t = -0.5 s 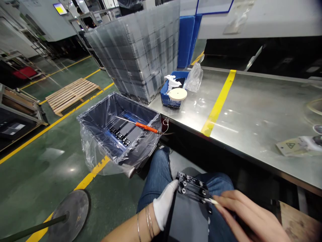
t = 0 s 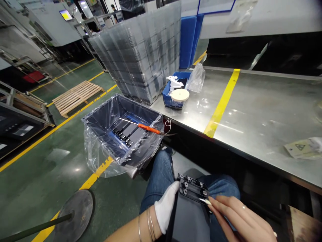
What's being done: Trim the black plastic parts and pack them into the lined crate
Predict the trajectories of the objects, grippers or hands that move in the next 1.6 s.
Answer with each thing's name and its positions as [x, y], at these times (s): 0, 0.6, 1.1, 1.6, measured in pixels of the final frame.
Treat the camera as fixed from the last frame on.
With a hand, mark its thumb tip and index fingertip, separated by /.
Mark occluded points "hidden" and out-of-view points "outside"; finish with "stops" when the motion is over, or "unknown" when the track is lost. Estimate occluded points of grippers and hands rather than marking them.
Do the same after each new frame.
black plastic part: hidden [182, 196] [185, 191] [187, 186]
metal trimming knife: [207, 202] [218, 184] [199, 176] [207, 175]
right hand: [215, 212]/[209, 203] [226, 198]/[217, 187] [205, 184]/[199, 171] [218, 183]/[207, 171]

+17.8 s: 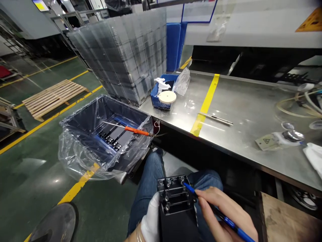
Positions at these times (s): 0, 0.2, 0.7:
blue pen-shaped deburring tool: [219, 214] [217, 214] [206, 214]
right hand: [203, 201]/[197, 197] [202, 204]/[195, 199] [190, 204]/[184, 200]

